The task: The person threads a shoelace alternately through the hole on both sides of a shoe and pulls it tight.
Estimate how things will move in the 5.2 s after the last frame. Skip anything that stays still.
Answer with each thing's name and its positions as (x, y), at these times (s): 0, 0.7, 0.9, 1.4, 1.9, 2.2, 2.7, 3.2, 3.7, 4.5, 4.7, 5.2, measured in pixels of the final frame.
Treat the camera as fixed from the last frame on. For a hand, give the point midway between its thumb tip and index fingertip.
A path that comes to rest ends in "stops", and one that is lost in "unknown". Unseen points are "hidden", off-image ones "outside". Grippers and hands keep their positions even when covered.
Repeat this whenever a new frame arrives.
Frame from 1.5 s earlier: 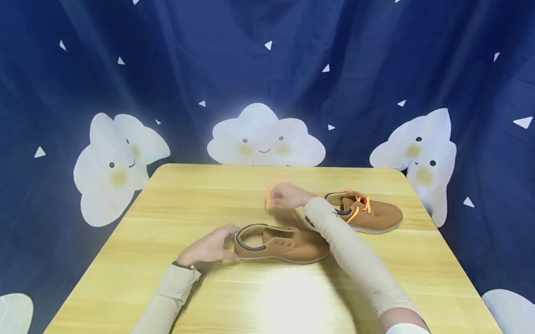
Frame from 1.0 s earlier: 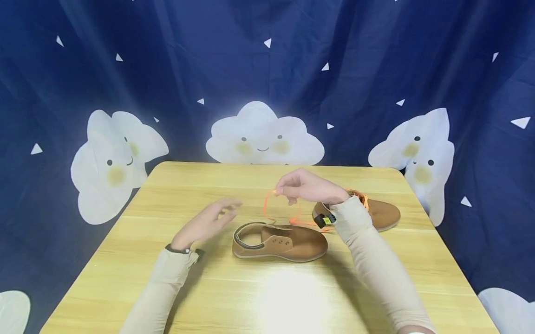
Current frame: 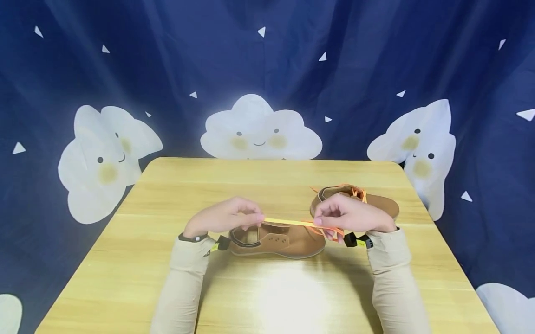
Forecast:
orange shoelace: (299, 224) (283, 251) (286, 252) (292, 266) (295, 270) (292, 270) (289, 267) (293, 261) (293, 261) (287, 249) stops
left hand: (258, 225) (268, 233) (266, 232) (276, 242) (276, 225) (280, 233) (284, 238) (284, 238) (284, 236) (292, 214) (292, 214) (284, 229)
right hand: (320, 231) (276, 235) (282, 240) (283, 255) (288, 259) (284, 258) (281, 251) (313, 233) (304, 238) (299, 239) (288, 224) (290, 226)

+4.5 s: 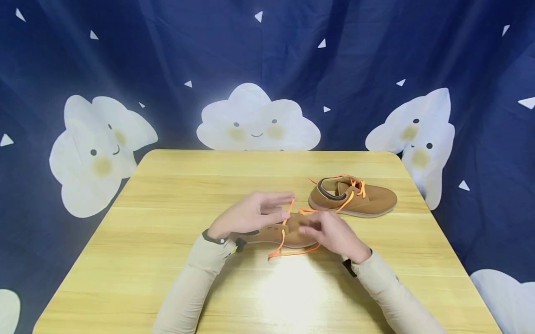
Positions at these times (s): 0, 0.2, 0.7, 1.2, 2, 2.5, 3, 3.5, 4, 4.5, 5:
orange shoelace: (287, 241) (286, 240) (286, 239) (285, 239) (285, 240) (284, 239) (284, 235) (283, 234) (283, 228) (286, 213) (286, 201)
left hand: (291, 206) (291, 207) (283, 222) (282, 217) (282, 217) (285, 213) (285, 204) (282, 210) (271, 221) stops
right hand: (298, 231) (288, 216) (289, 219) (292, 225) (290, 227) (284, 222) (287, 214) (282, 207) (284, 190) (288, 157) (295, 127)

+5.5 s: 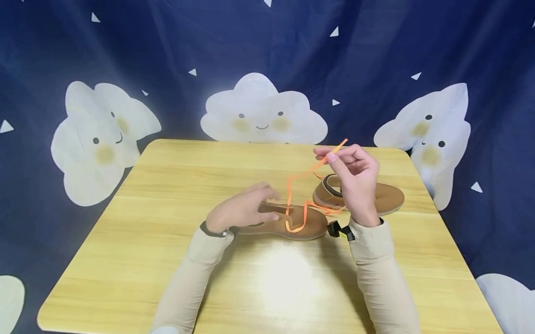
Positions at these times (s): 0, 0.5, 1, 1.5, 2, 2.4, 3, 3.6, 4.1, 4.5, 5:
orange shoelace: (294, 202) (305, 203) (305, 204) (295, 213) (289, 226) (286, 224) (288, 233) (294, 222) (293, 222) (289, 216) (286, 214)
left hand: (278, 212) (275, 224) (273, 224) (272, 223) (271, 224) (273, 224) (279, 224) (279, 218) (279, 211) (275, 194) (262, 174)
right hand: (329, 155) (324, 164) (316, 179) (302, 210) (292, 223) (290, 224) (286, 228) (311, 226) stops

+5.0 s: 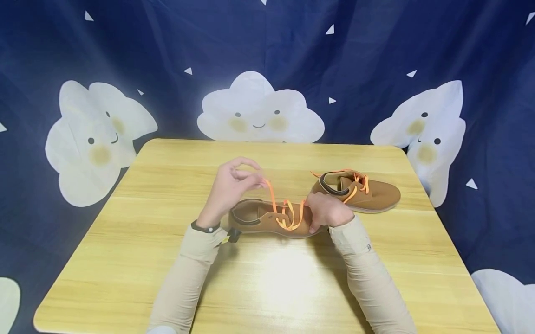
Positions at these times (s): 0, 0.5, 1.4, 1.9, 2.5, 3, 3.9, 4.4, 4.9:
left hand: (259, 173) (249, 164) (221, 166) (244, 187) (265, 213) (262, 212) (254, 185) (247, 167) (239, 184)
right hand: (308, 225) (310, 226) (308, 225) (296, 201) (279, 209) (285, 214) (308, 225) (308, 224) (306, 221)

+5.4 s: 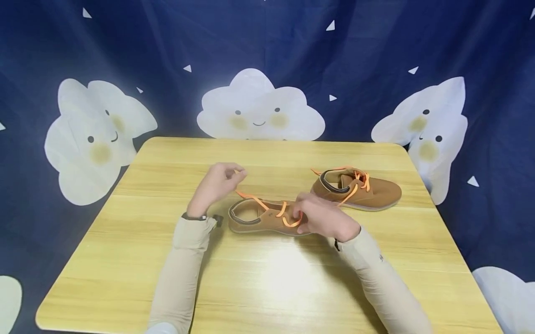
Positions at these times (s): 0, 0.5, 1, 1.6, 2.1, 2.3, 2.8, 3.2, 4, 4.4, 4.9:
orange shoelace: (281, 212) (284, 214) (287, 219) (300, 205) (284, 206) (283, 205) (280, 202) (284, 203) (289, 216) stops
left hand: (245, 174) (265, 186) (284, 208) (295, 219) (292, 208) (289, 200) (285, 195) (286, 199) (270, 216) (274, 214) (281, 222)
right hand: (297, 230) (292, 228) (289, 220) (297, 180) (291, 163) (279, 178) (277, 199) (279, 187) (282, 191) (277, 195) (276, 201)

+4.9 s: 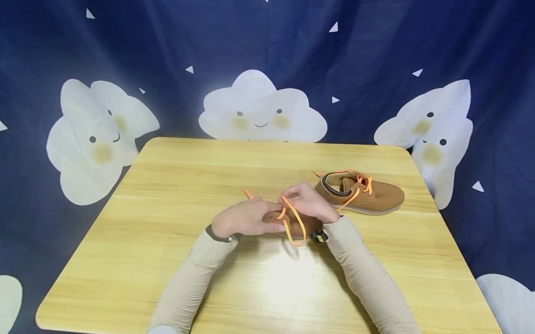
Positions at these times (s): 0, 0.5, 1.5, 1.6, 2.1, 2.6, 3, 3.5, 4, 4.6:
orange shoelace: (289, 221) (289, 219) (287, 213) (286, 213) (278, 208) (276, 212) stops
left hand: (281, 225) (280, 223) (278, 214) (278, 215) (266, 223) (257, 241) (255, 241) (278, 202) (277, 212) (274, 204)
right hand: (276, 203) (298, 215) stops

